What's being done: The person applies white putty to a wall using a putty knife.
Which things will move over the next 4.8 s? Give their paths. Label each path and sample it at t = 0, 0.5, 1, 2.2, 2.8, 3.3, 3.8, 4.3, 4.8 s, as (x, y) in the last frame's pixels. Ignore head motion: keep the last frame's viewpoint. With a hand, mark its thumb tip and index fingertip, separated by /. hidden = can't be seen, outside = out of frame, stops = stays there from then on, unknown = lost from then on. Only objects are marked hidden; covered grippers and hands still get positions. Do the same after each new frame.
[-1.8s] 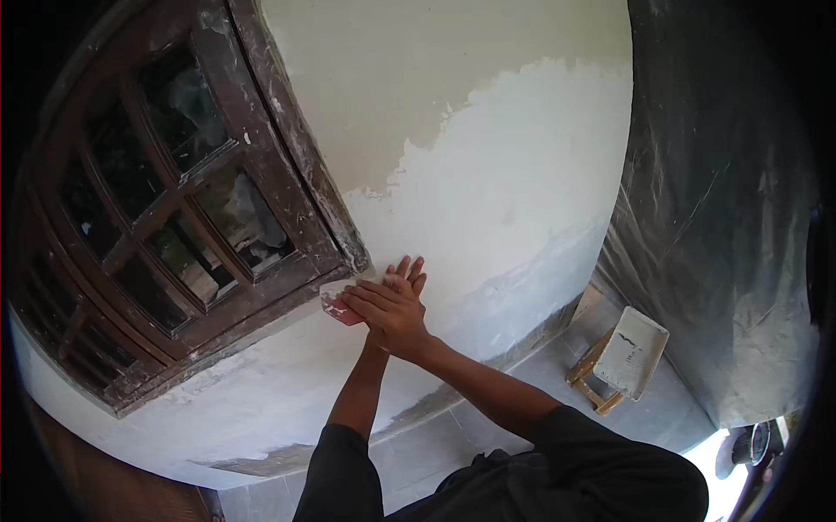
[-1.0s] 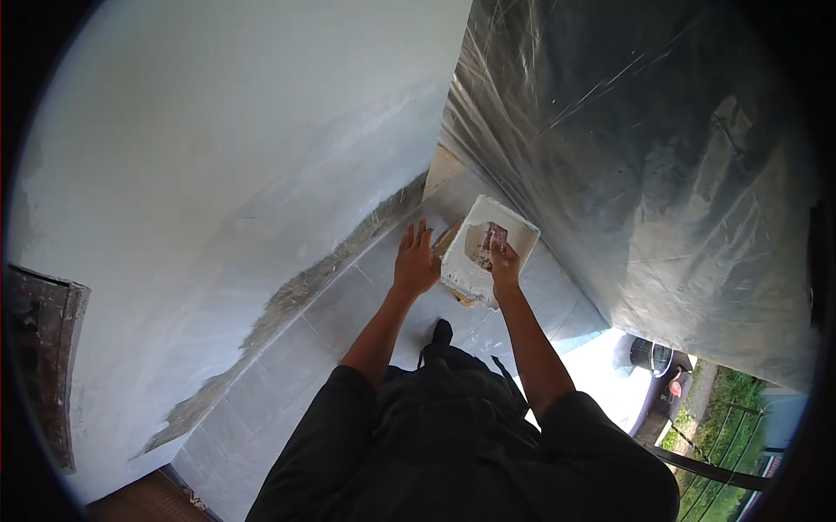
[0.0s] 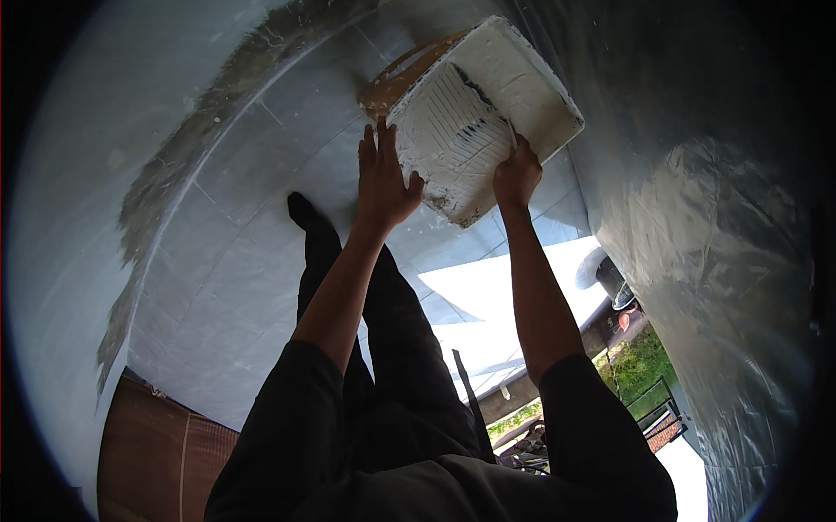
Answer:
red putty scraper: (512, 136) (498, 119) (506, 131) (476, 103) (492, 138) hidden hidden hidden hidden
left hand: (412, 173)/(391, 125) (410, 165)/(387, 126) (410, 167)/(386, 128) (408, 163)/(383, 124) (394, 171)/(360, 118) unknown
right hand: (513, 152)/(512, 132) (495, 130)/(491, 111) (506, 146)/(507, 129) (486, 118)/(477, 98) (494, 154)/(495, 129) unknown

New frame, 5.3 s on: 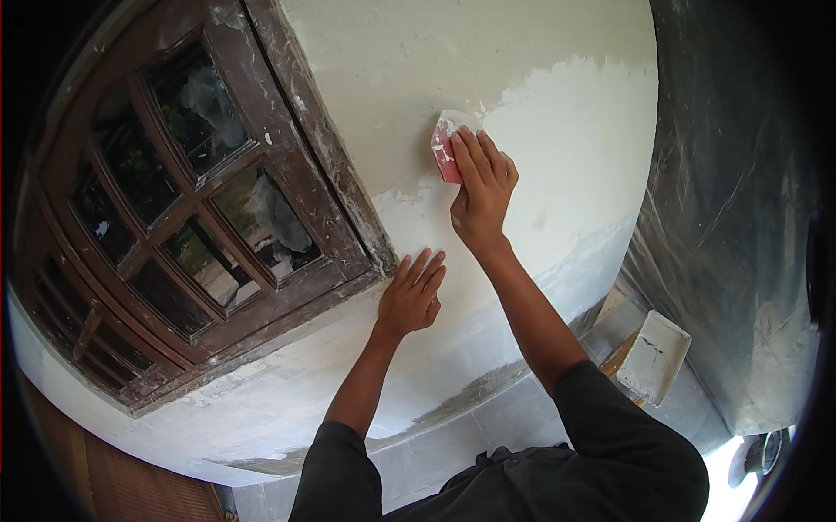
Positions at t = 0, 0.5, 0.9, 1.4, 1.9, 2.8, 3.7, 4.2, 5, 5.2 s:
red putty scraper: (453, 145) (451, 155) (444, 190) (464, 228) (435, 140) (471, 287) (416, 197) (391, 272) (469, 126) (422, 209)
right hand: (469, 177)/(455, 137) (458, 197)/(446, 159) (468, 203)/(451, 183) (480, 242)/(461, 222) (461, 159)/(431, 133) (489, 297)/(465, 286) (439, 217)/(416, 185) (414, 283)/(395, 264) (490, 150)/(475, 117) (440, 231)/(423, 201)

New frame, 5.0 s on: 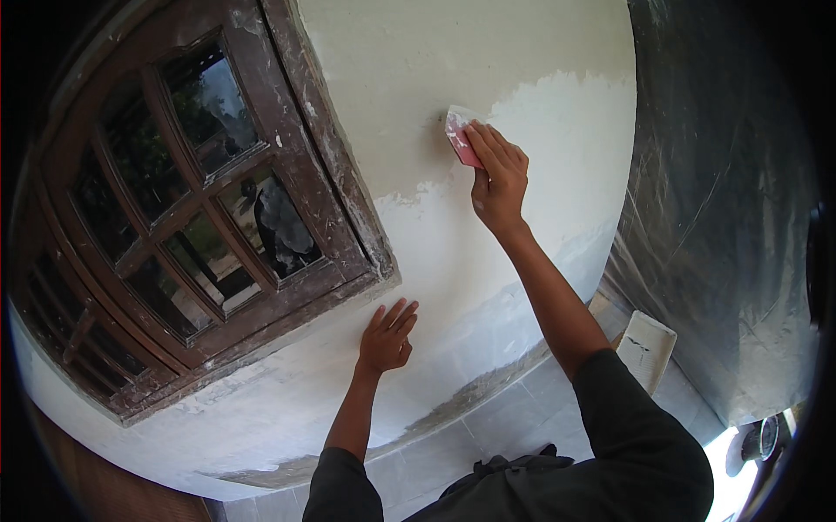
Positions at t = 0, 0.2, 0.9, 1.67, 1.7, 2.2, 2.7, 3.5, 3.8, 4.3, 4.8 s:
red putty scraper: (462, 136) (417, 214) (566, 309) (666, 363) (665, 363) (645, 349) (634, 377) (629, 372) (640, 396) (601, 307) (523, 201)
left hand: (402, 338)/(413, 318) (405, 338)/(413, 316) (524, 347)/(526, 319) (632, 370)/(630, 350) (630, 372)/(629, 352) (614, 379)/(608, 361) (613, 384)/(608, 365) (607, 390)/(601, 371) (606, 378)/(600, 357) (565, 312)/(562, 286) (492, 269)/(494, 240)
right hand: (481, 158)/(469, 128) (434, 235)/(419, 206) (569, 312)/(564, 308) (666, 363)/(664, 363) (665, 364)/(664, 364) (648, 352)/(646, 348) (640, 382)/(635, 375) (636, 374)/(630, 369) (646, 393)/(640, 390) (606, 308)/(598, 304) (530, 208)/(521, 194)

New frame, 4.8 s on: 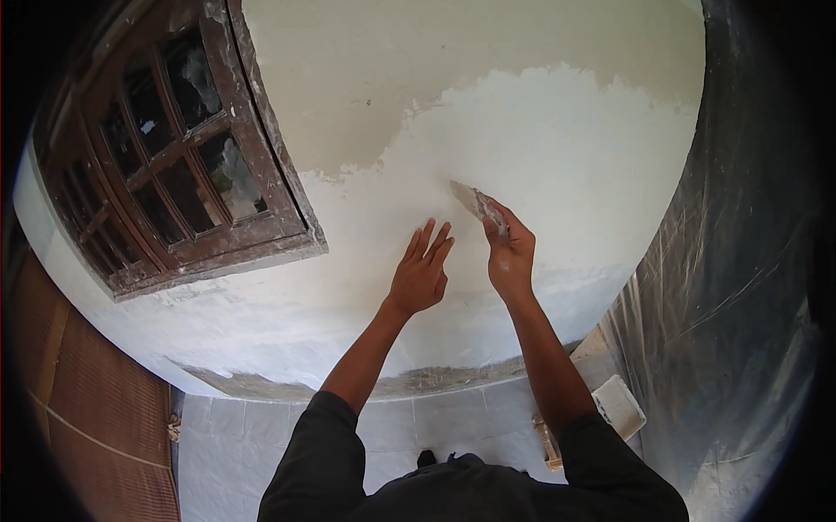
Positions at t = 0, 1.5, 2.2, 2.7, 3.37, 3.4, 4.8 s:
red putty scraper: (479, 207) (376, 183) (379, 134) (380, 128) (416, 191) (425, 202) (557, 296)
left hand: (437, 268)/(449, 239) (390, 257)/(401, 237) (376, 260)/(388, 242) (375, 261)/(386, 243) (374, 264)/(385, 244) (375, 265)/(386, 244) (395, 277)/(396, 248)
right hand: (485, 217)/(480, 199) (389, 197)/(371, 177) (398, 160)/(372, 129) (404, 153)/(374, 122) (441, 197)/(405, 188) (451, 216)/(417, 207) (579, 309)/(558, 289)

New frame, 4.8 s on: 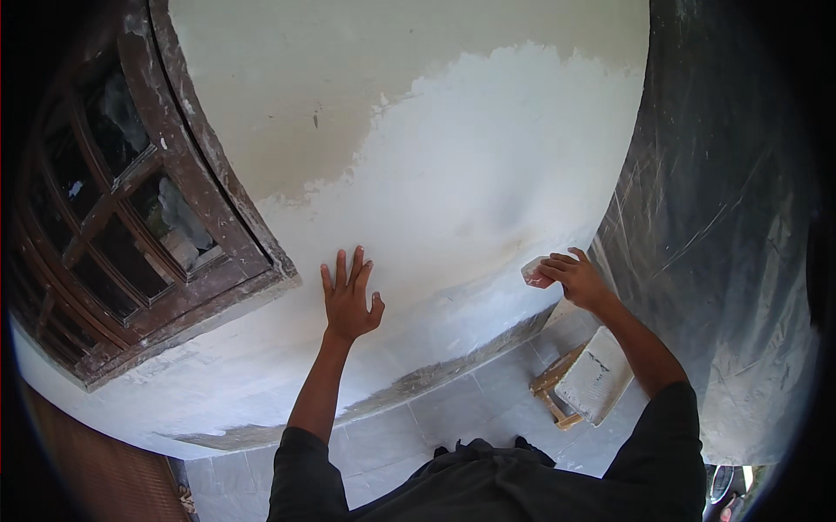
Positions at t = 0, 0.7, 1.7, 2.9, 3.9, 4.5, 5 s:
red putty scraper: (538, 271) (595, 400) (555, 416) (560, 425) (598, 400) (602, 371) (585, 399)
left hand: (373, 293)/(368, 263) (561, 409)/(561, 381) (545, 405)/(550, 384) stops
right hand: (562, 279)/(538, 265) (599, 404)/(597, 396) (561, 427)/(561, 409) (563, 432)/(562, 419) (604, 408)/(601, 397) (605, 374)/(602, 370) (586, 402)/(588, 400)

